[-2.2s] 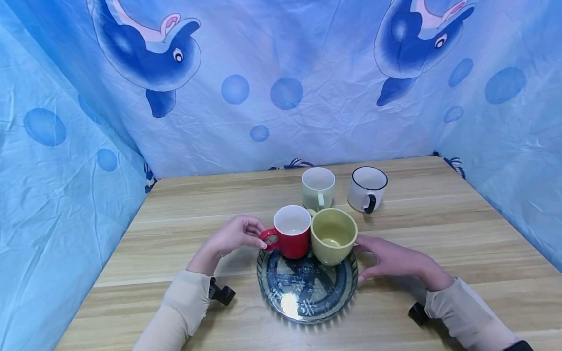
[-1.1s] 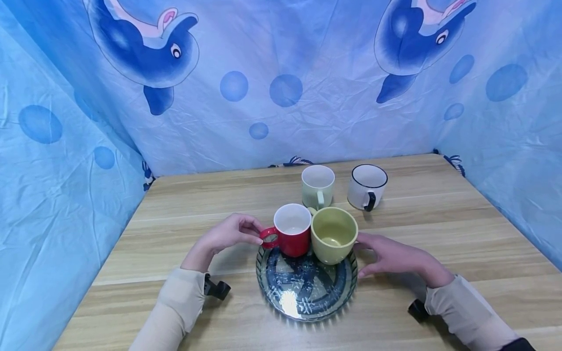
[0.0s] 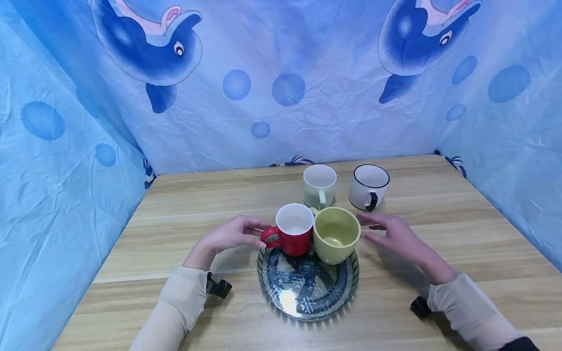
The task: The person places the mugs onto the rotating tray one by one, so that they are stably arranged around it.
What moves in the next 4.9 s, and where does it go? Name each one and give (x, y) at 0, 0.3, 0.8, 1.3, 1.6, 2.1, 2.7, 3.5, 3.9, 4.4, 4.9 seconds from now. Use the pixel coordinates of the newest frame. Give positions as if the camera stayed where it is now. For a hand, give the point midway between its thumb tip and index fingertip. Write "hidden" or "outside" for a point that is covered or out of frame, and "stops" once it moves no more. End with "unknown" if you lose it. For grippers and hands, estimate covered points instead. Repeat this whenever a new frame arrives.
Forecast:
left hand: (263, 238) (263, 239) (263, 239) (260, 246) stops
right hand: (355, 225) (353, 221) (345, 210) (339, 208) (333, 207) (325, 206) (329, 208) (337, 201) (337, 198) (343, 194) (344, 193)

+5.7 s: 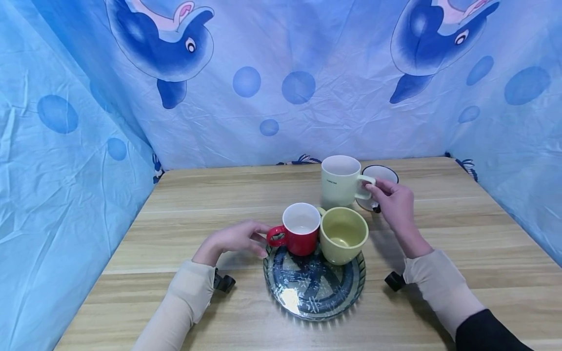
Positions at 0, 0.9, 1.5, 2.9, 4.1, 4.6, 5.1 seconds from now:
pale green mug: (341, 180) (344, 173) (345, 174) (383, 191) (354, 233) (343, 247) (327, 263)
right hand: (364, 182) (373, 173) (377, 174) (426, 198) (400, 232) (387, 242) (371, 256)

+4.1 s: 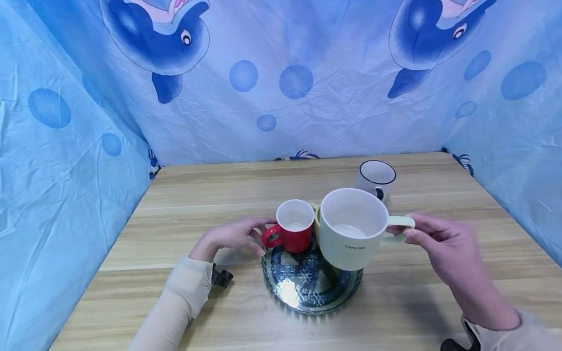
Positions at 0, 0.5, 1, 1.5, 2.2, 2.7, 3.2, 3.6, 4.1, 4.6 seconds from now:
pale green mug: (352, 228) (340, 241) (325, 257) (315, 261) (307, 263) (304, 266) (301, 270) (297, 270) (293, 269) (288, 264)
right hand: (397, 227) (385, 237) (368, 251) (352, 255) (341, 260) (338, 265) (335, 286) (328, 297) (320, 304) (312, 299)

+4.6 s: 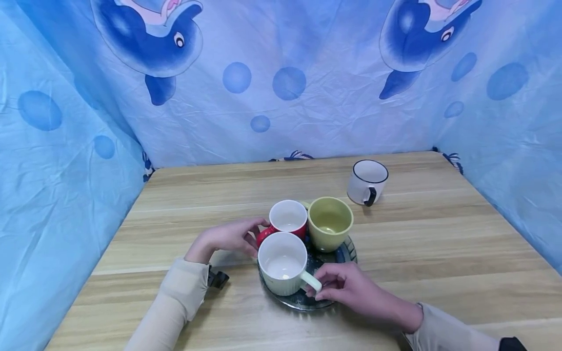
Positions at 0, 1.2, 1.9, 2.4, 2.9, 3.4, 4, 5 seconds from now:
right hand: (308, 297) (308, 282) (310, 275) (304, 293) (299, 300) (317, 283) (352, 238) (379, 196)

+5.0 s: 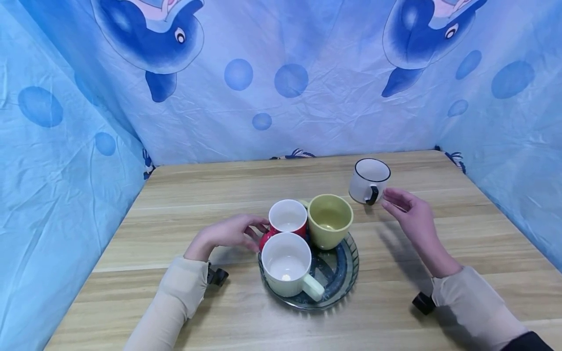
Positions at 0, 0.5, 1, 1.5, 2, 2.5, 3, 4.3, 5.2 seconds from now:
white mug with black rim and handle: (370, 181) (370, 181) (370, 182) (373, 183) (376, 183) (375, 186) (368, 186) (375, 215) (363, 240)
right hand: (381, 195) (375, 194) (368, 197) (380, 196) (392, 192) (396, 190) (394, 187) (406, 211) (395, 237)

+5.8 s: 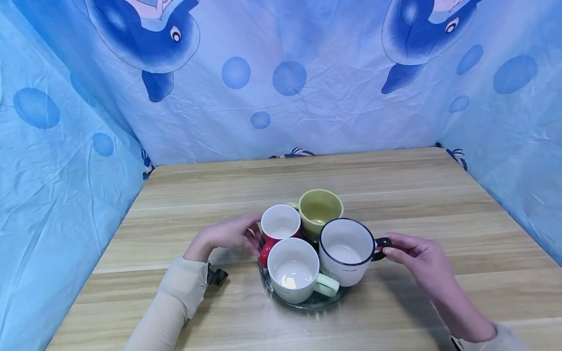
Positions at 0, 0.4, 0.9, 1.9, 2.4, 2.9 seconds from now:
right hand: (378, 246) (374, 250) (369, 247) (359, 235) (355, 232) (352, 228)

